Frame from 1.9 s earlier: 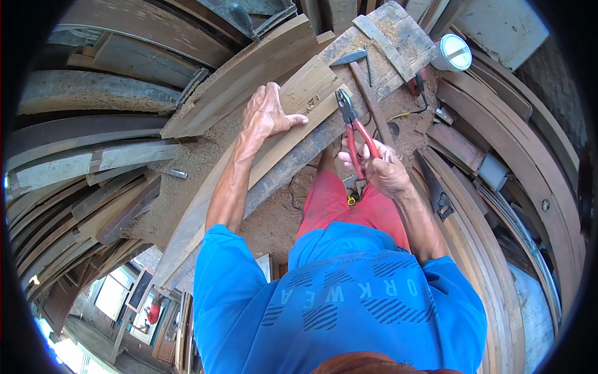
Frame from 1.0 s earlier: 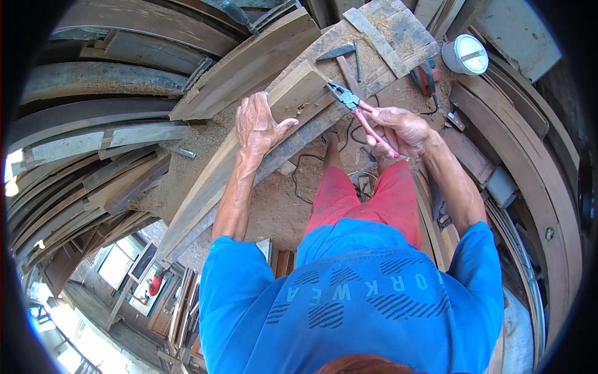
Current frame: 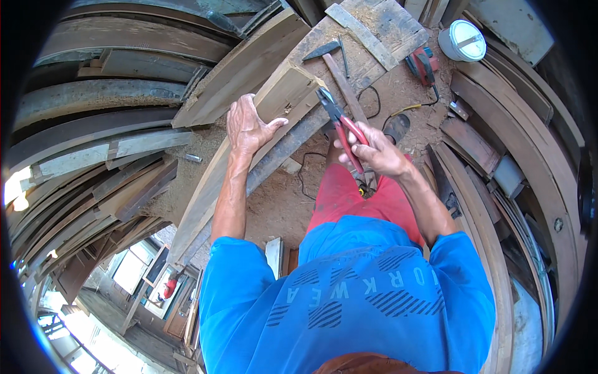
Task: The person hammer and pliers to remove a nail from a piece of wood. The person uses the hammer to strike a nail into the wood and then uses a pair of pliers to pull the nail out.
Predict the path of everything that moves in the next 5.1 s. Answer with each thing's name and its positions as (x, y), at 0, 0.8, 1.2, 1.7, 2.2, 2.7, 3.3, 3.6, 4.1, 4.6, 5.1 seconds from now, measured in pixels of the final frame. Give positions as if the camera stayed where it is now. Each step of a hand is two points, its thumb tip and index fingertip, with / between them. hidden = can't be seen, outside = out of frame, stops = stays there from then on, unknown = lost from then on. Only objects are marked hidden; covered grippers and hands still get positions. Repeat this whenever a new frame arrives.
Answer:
red-handled pliers: (339, 122) (340, 102) (335, 107) (336, 109) (337, 112) (333, 113) (328, 114) (332, 118) (331, 115) (342, 105) (321, 129)
right hand: (355, 146)/(346, 138) (350, 108)/(352, 117) (351, 119)/(348, 127) (352, 122)/(344, 127) (356, 117)/(345, 124) (350, 124)/(347, 133) (341, 133)/(332, 138) (349, 130)/(333, 130) (347, 132)/(335, 131) (355, 110)/(346, 113) (330, 148)/(323, 148)

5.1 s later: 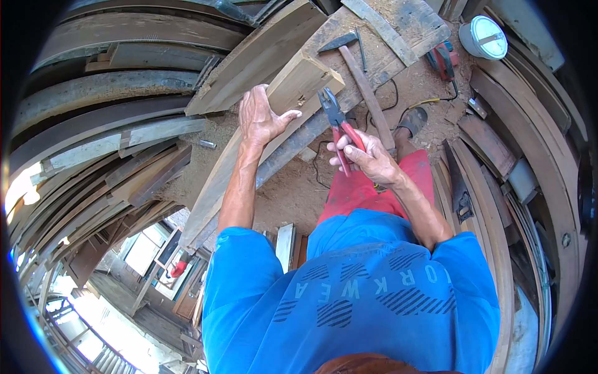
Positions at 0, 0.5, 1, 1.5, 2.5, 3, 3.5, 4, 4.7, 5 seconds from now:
red-handled pliers: (337, 123) (318, 131) (316, 130) (334, 130) (314, 132) (320, 133) (321, 134) (327, 135) (325, 137) (339, 159)
right hand: (346, 144)/(339, 142) (330, 148)/(323, 149) (327, 142)/(314, 138) (334, 147)/(331, 141) (323, 146)/(315, 150) (326, 147)/(325, 160) (330, 149)/(328, 161) (331, 151)/(332, 159) (333, 148)/(329, 162) (344, 173)/(346, 184)

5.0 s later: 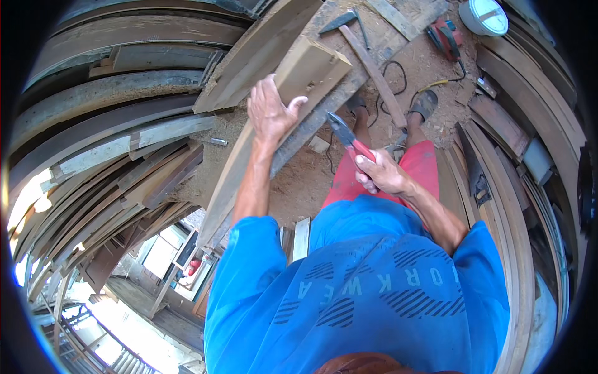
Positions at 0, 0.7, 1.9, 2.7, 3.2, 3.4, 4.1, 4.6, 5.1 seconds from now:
red-handled pliers: (350, 142) (323, 117) (328, 116) (332, 117) stops
right hand: (357, 155)/(359, 168) (334, 141)/(322, 137) (330, 128)/(334, 139) (333, 131)/(340, 142) (334, 126)/(340, 143) (336, 125)/(338, 142) (346, 127)/(335, 135) (336, 124)/(337, 137) (336, 128)/(341, 141)

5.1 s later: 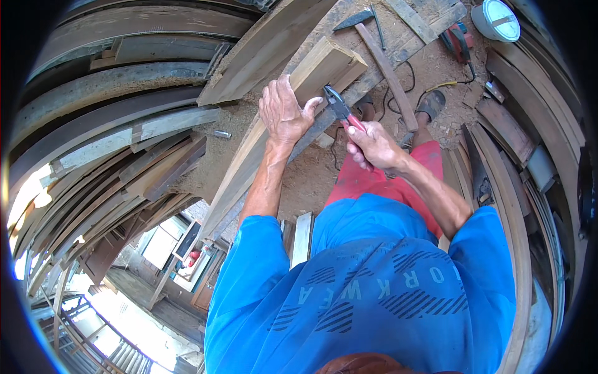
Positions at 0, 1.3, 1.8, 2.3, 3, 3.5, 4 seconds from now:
red-handled pliers: (346, 116) (336, 118) (337, 114) (340, 116) (365, 138) (343, 119) (340, 114)
left hand: (318, 102)/(288, 76) (313, 97)/(283, 68) (314, 97)/(286, 70) (314, 100)/(286, 74) (313, 98)/(282, 70) stops
right hand: (348, 128)/(352, 141) (348, 146)/(337, 137) (345, 126)/(342, 138) (350, 126)/(349, 143) (365, 153)/(363, 162) (350, 149)/(342, 142) (348, 128)/(340, 128)

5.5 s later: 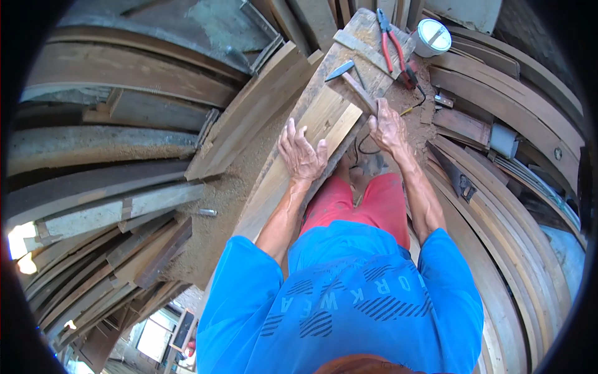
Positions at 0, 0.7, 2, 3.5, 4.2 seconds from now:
wooden-handled hammer: (363, 94) (372, 111) (353, 177) (357, 153) (378, 155)
long light wooden plank: (278, 182) (284, 172) (304, 154) stops
thin metal nail punch: (360, 76) hidden (334, 166) hidden (340, 112)
left hand: (325, 143)/(307, 128) (308, 133)/(295, 120) (328, 162)/(330, 163) (336, 117)/(334, 113) (335, 118)/(335, 117)
right hand: (370, 115)/(376, 105) (375, 141)/(380, 137) (339, 179)/(338, 186) (354, 174)/(376, 155) (364, 175)/(389, 156)

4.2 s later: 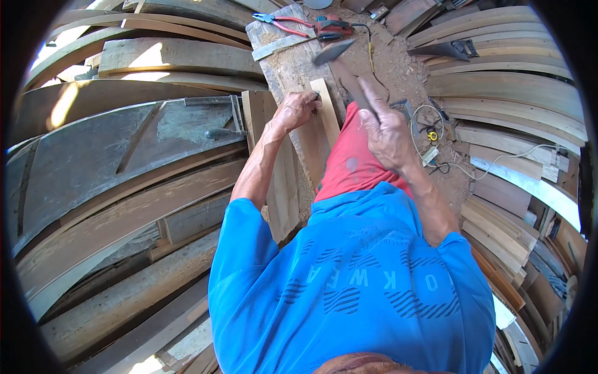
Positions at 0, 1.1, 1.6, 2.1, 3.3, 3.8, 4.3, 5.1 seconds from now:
wooden-handled hammer: (355, 90) (317, 82) (315, 66) (318, 77) (359, 117) (363, 130) (395, 123) (352, 93)
thin metal nail punch: (316, 96) hidden hidden hidden (317, 104) (294, 100) (311, 91) (314, 94)
left hand: (317, 104)/(317, 103) (315, 99)/(316, 96) (315, 92)/(313, 89) (315, 98)/(309, 95) (318, 110)/(318, 106) (302, 100)/(302, 99) (313, 97)/(312, 95) (315, 101)/(315, 101)
right hand: (362, 113)/(362, 82) (319, 97)/(323, 85) (313, 82)/(322, 69) (314, 87)/(324, 84) (364, 131)/(363, 104) (366, 145)/(367, 122) (395, 139)/(398, 112) (362, 104)/(357, 74)

